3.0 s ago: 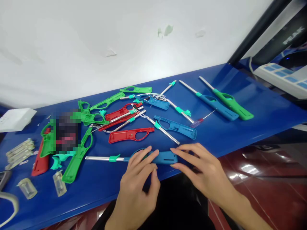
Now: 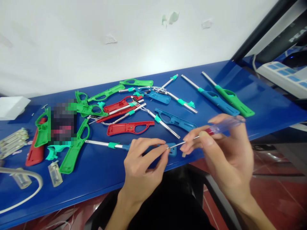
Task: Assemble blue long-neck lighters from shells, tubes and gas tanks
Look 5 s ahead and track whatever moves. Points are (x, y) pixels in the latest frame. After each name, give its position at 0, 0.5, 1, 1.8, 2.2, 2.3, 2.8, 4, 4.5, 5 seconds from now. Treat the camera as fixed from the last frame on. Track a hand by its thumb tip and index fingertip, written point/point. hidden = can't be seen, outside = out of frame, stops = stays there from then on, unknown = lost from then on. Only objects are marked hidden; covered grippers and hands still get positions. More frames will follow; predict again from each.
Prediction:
purple-handled screwdriver: (211, 131) (209, 133) (216, 140) (202, 140) (199, 141) (198, 142) (191, 142) (186, 146) (184, 148) (185, 148)
tiny metal screw: (169, 148) (169, 148) (179, 149) hidden hidden hidden hidden hidden hidden hidden
left hand: (164, 148)/(170, 149) (165, 149)/(171, 149) (175, 148)/(181, 150) (172, 152)/(177, 144) (172, 153)/(176, 146) (172, 153)/(176, 146) (174, 150)/(178, 148) (174, 154)/(177, 149) stops
right hand: (201, 134)/(210, 124) (199, 137)/(207, 129) (203, 148)/(213, 136) (192, 149)/(199, 137) (189, 151)/(195, 136) (188, 151)/(194, 137) (179, 144)/(190, 138) (183, 140)/(180, 135) (183, 140)/(178, 136) (185, 139)/(174, 131)

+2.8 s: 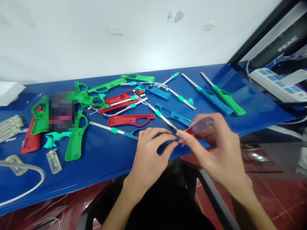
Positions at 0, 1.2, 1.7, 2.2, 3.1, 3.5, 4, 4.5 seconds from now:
purple-handled screwdriver: (192, 131) (189, 131) (187, 133) (187, 133) (188, 134) (189, 134) (190, 132) (185, 142)
right hand: (180, 134)/(191, 128) (186, 126)/(184, 121) (186, 126)/(182, 122) (188, 126)/(178, 119) (186, 125)/(180, 124) (182, 130)/(194, 129) (186, 129)/(194, 127) (193, 143)/(182, 140)

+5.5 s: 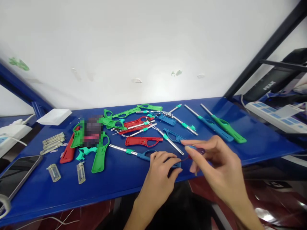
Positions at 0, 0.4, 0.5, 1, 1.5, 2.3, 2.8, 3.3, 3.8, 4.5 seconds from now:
blue long-neck lighter: (146, 157) (146, 156) (146, 156) (146, 156) (146, 156) (146, 156) (146, 156) (146, 157) (146, 157) (156, 156)
purple-handled screwdriver: (191, 155) (187, 155) (190, 157) (187, 154) (191, 155) (186, 151) (192, 155) (191, 153) (195, 157) (211, 139)
left hand: (179, 168)/(184, 163) (179, 168)/(184, 162) (179, 168)/(184, 162) (179, 168)/(184, 162) (178, 167)/(184, 162) (179, 167)/(184, 163) (181, 168)/(184, 161) (180, 168)/(183, 162) (181, 168)/(183, 162) (148, 160)/(157, 152)
right hand: (187, 150)/(196, 151) (185, 151)/(191, 157) (184, 150)/(192, 156) (197, 152)/(182, 142) (187, 148)/(189, 149) (188, 149)/(184, 141) (189, 151)/(193, 147) (189, 149)/(186, 144) (185, 150)/(195, 151) (214, 144)/(216, 140)

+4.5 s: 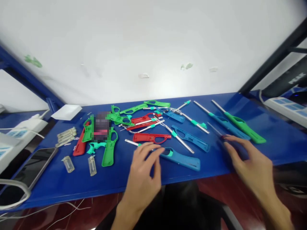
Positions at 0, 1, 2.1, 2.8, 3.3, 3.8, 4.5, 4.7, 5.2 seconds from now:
blue long-neck lighter: (164, 153) (165, 176) (170, 181) (163, 163) (159, 152) (146, 150) (132, 148) (131, 148) (144, 154)
left hand: (156, 157)/(165, 148) (150, 175)/(159, 172) (152, 182)/(167, 176) (132, 171)/(142, 174) (130, 167)/(138, 171) (128, 166)/(137, 171) (127, 135)/(136, 139) (127, 137)/(135, 142) (142, 156)/(148, 146)
right hand: (226, 143)/(229, 139) (187, 189)/(178, 165) (188, 209)/(179, 186) unknown

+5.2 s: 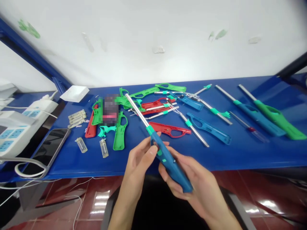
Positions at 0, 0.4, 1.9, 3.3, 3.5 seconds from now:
blue long-neck lighter: (158, 142) (161, 143) (163, 142) (175, 144) (174, 145)
left hand: (157, 144)/(162, 134) (170, 162)/(165, 149) (166, 163)/(173, 157) (180, 159)/(177, 141) (181, 160)/(178, 143)
right hand: (173, 151)/(157, 152) (186, 157)/(165, 142) (176, 158)/(166, 143) (187, 149)/(170, 156) (185, 150)/(169, 159)

